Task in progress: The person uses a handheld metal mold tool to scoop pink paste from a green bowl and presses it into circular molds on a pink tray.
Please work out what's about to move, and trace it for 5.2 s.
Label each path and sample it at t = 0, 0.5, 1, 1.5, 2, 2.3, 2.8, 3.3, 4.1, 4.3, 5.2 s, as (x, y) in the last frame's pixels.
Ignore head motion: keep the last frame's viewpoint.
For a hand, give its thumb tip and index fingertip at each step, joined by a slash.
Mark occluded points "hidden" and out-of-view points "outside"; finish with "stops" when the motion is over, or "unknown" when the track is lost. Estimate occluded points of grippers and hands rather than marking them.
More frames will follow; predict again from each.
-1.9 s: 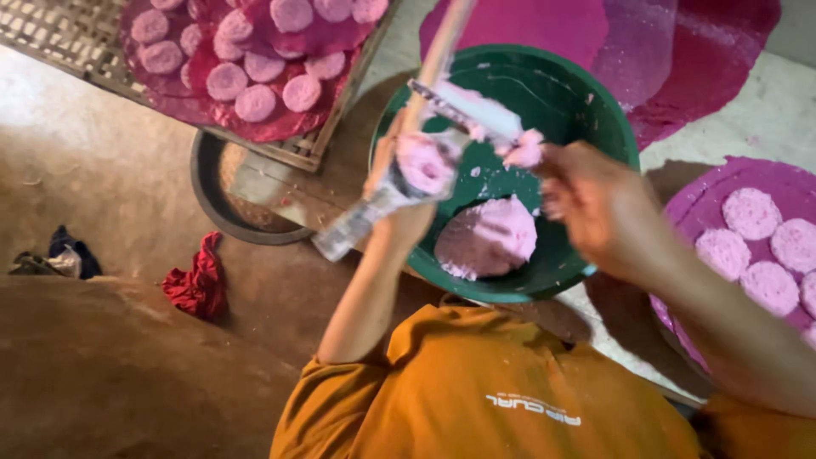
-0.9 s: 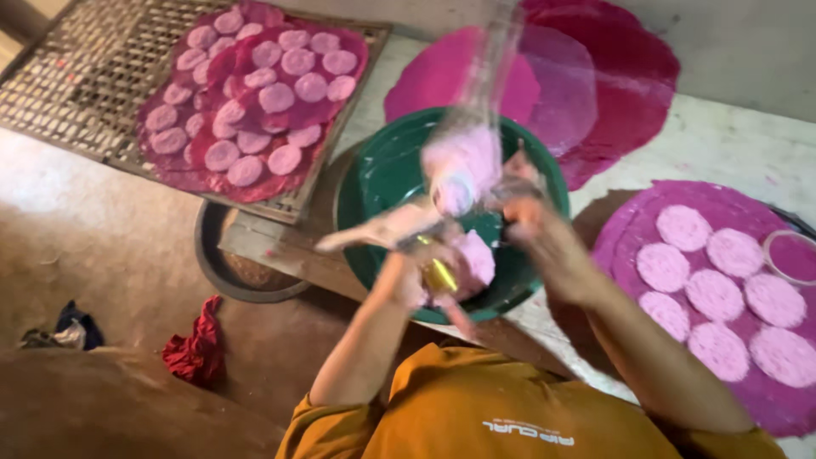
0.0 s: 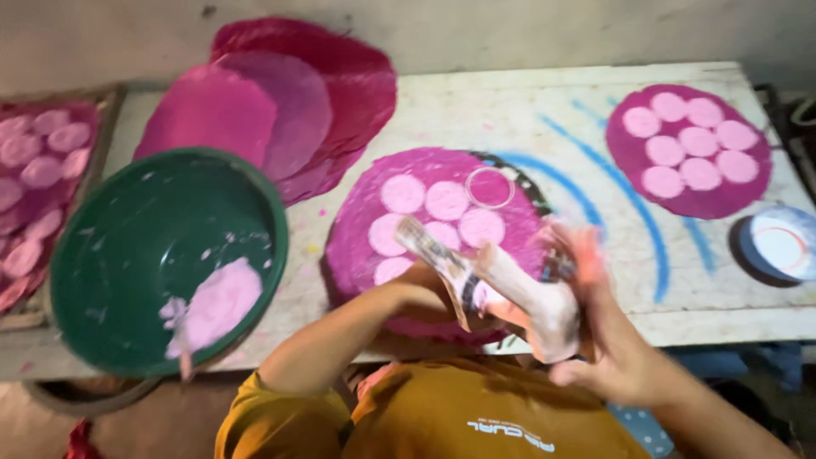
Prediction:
metal dough press with brass nozzle: (504, 293) (690, 345) (699, 300) (522, 234) (443, 288) (484, 268) (430, 238) (418, 239) (420, 237) (414, 233) (332, 172)
white ring mold: (490, 187) (466, 190) (396, 186) (407, 282) (386, 275) stops
round woven tray: (446, 242) (424, 249) (436, 241) (454, 263) (478, 252) stops
pink sheet with nine dough discs: (433, 240) (410, 250) (439, 250) (479, 251) (485, 244) stops
left hand: (487, 320)/(497, 296) (431, 160)/(439, 158) (346, 208)/(345, 206) (433, 353)/(423, 338) (293, 248)/(345, 188) (336, 235)/(354, 193) (308, 219)/(328, 197) (324, 214)/(341, 201) (326, 201)/(339, 191) (310, 199)/(333, 187) (408, 320)/(375, 264)
right hand: (549, 394)/(526, 289) (647, 417)/(659, 362) (659, 378)/(665, 317) (555, 308)/(529, 254) (566, 308)/(532, 331) (631, 305)/(614, 317) (504, 243)/(513, 271) (467, 240)/(485, 269) (471, 243)/(477, 271) (478, 246)/(492, 274) (341, 192)/(377, 173)

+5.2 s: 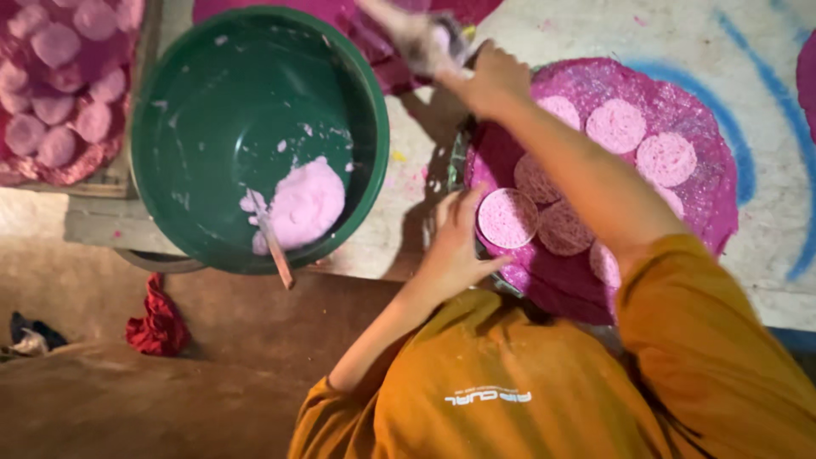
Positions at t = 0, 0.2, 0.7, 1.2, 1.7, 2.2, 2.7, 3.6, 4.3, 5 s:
metal dough press with brass nozzle: (431, 45) (420, 64) (436, 64) (436, 64) (436, 64) (436, 64) (436, 64) (436, 64) (422, 90) (805, 161)
white ring mold: (507, 218) (515, 227) (437, 236) (434, 233) (431, 229) (429, 227) (429, 227) (429, 227) (429, 227) (426, 209)
round woven tray: (580, 191) (580, 191) (580, 191) (580, 191) (580, 191) (580, 191) (627, 208) (618, 197) (631, 202) (631, 202)
pink sheet with nine dough discs: (602, 189) (602, 189) (602, 189) (608, 205) (609, 190) outside (813, 71) stops
glossy pink round sheet: hidden hidden hidden hidden (598, 326) (598, 326) (679, 216) (621, 190) (636, 199) (636, 199)
left hand: (504, 261)/(479, 190) (522, 257)/(504, 186) (454, 250)/(414, 206) (523, 172)/(516, 146) (579, 148)/(577, 133) outside (552, 132)/(530, 99) (508, 210)/(485, 173) (505, 215)/(484, 176) (420, 194)/(415, 194)
right hand: (439, 78)/(488, 55) (434, 102)/(469, 66) (779, 148)/(804, 133) (750, 206)/(768, 202) outside outside (813, 219)/outside (562, 130)/(588, 67) (431, 119)/(454, 84) (806, 266)/(754, 179)

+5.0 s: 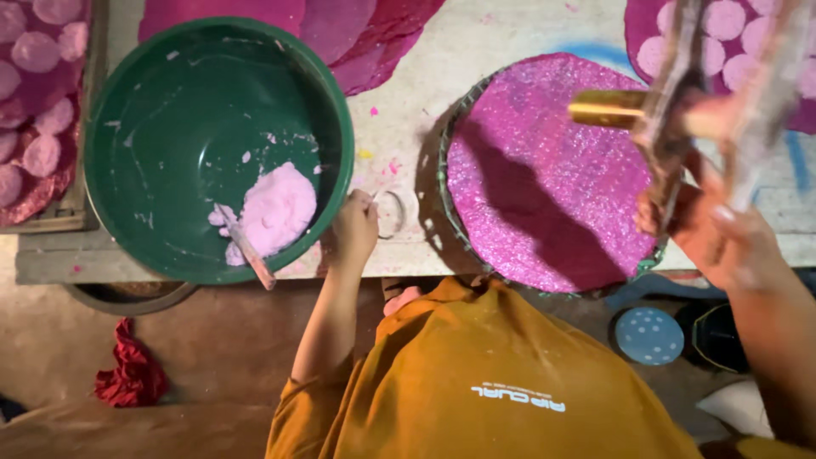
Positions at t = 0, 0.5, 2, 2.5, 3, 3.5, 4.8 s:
metal dough press with brass nozzle: (701, 117) (620, 159) (514, 141) (529, 133) (597, 130) (744, 211) (253, 297)
white ring mold: (383, 214) (505, 179) (505, 179) (505, 179) (505, 182) (533, 136) (529, 127)
left hand: (375, 201)/(370, 201) (501, 130)/(491, 104) (408, 69)/(431, 85) (430, 62)/(448, 75) (505, 178)/(485, 120) (534, 177)/(528, 87) (239, 331)/(260, 310)
right hand: (714, 212)/(666, 140) (693, 204)/(635, 206) (561, 152)/(562, 190) (572, 145)/(590, 184) (641, 171)/(609, 187) (783, 278)/(711, 224) (322, 163)/(294, 177)

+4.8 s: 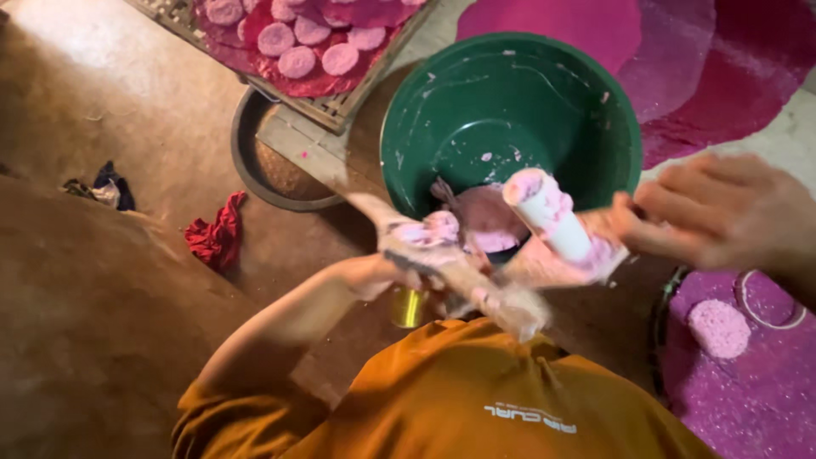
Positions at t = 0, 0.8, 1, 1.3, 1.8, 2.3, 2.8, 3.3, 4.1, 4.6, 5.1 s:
metal dough press with brass nozzle: (465, 261) (407, 162) (406, 157) (405, 148) (483, 197) (456, 185) (481, 193) (476, 188) (482, 150) (491, 149) (546, 195)
wooden-handled spatula: (453, 210) (529, 188) (504, 211) (498, 240) (579, 189) (594, 208) (578, 214) (583, 209) (541, 183) (543, 205) (568, 244)
left hand: (429, 278)/(453, 274) (439, 157)/(413, 124) (440, 154)/(410, 116) (444, 152)/(410, 106) (492, 211)/(496, 147) (483, 205)/(485, 200) (487, 180)/(501, 171) (485, 209)/(477, 154) (495, 147)/(480, 97) (512, 160)/(503, 107) (516, 243)/(529, 218)
right hand: (632, 206)/(606, 202) (574, 208)/(531, 181) (549, 241)/(503, 210) (546, 274)/(501, 243) (625, 213)/(606, 196) (685, 256)/(660, 229) (630, 254)/(609, 228) (650, 270)/(624, 231) (539, 226)/(540, 187) (540, 236)/(542, 210) (625, 227)/(635, 176)

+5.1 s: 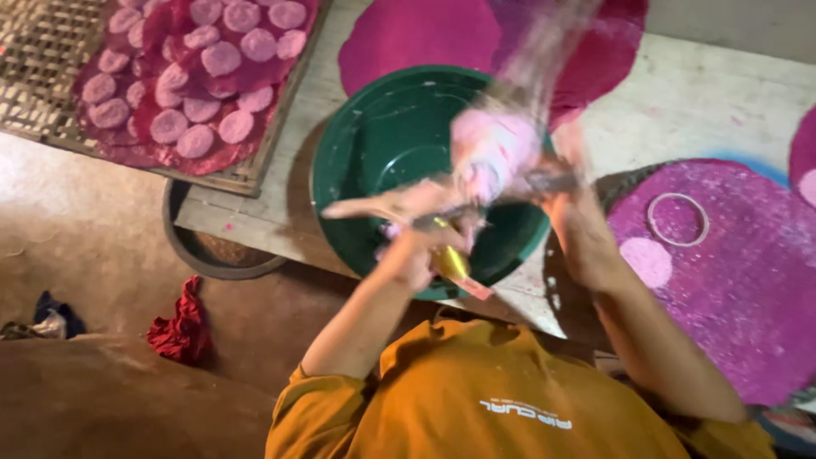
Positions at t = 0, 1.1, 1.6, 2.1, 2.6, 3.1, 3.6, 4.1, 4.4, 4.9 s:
metal dough press with brass nozzle: (472, 191) (683, 277) (780, 290) (766, 280) (784, 309) (794, 335) (641, 308) (629, 235) (626, 239) (618, 224)
white ring mold: (677, 219) (633, 189) (597, 221) (591, 200) (451, 153) (572, 251) (578, 263) stops
round woven tray: (714, 278) (675, 249) (671, 249) (664, 262) stops
glossy pink round sheet: (717, 278) (702, 248) (685, 243) (671, 257) stops
left hand: (466, 243)/(472, 214) (602, 242)/(633, 206) (535, 234)/(518, 200) (588, 190)/(576, 174) (466, 185)/(463, 181) (552, 283)/(571, 276) (569, 179)/(641, 165) (522, 155)/(547, 151) (528, 160)/(544, 162) (530, 135)/(548, 143)
right hand: (545, 201)/(540, 148) (715, 381)/(681, 305) (760, 388)/(731, 318) (735, 371)/(708, 298) (726, 389)/(721, 321) (723, 404)/(733, 333) (715, 355)/(635, 355) (696, 266)/(665, 298) (676, 261)/(673, 319) (663, 258)/(653, 299)

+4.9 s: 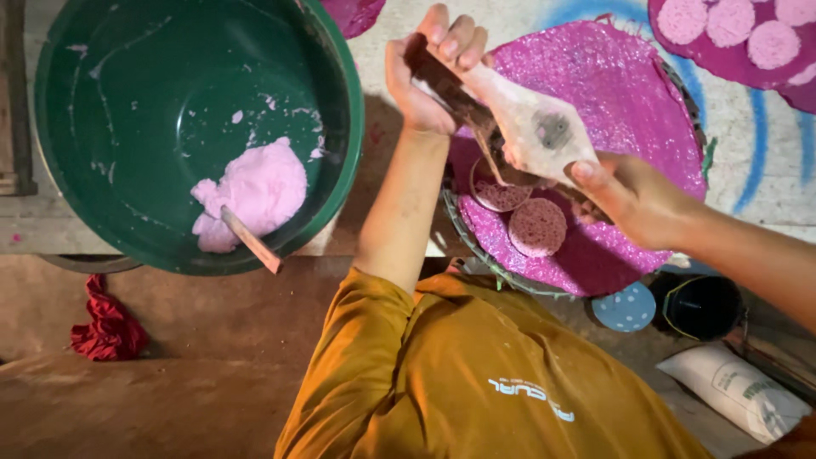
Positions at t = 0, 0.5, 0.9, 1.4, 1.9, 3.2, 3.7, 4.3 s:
metal dough press with brass nozzle: (529, 134) (546, 131) (549, 123) (725, 145) (678, 144) (533, 85) (553, 72) (579, 71)
white ring mold: (501, 182) (501, 182) (501, 182) (504, 186) (516, 127) (521, 133) stops
left hand: (404, 38)/(431, 45) (428, 45)/(457, 54) (431, 27)/(462, 27) (504, 225)/(496, 140) (530, 136)/(519, 51) outside/(438, 18) outside/(469, 4) (485, 52)/(509, 74)
right hand: (581, 164)/(577, 203) (597, 158)/(599, 204) (601, 154)/(589, 186) (801, 220)/(678, 171) (740, 195)/(656, 197) (578, 96)/(583, 129) (612, 81)/(617, 122) (633, 92)/(623, 128)

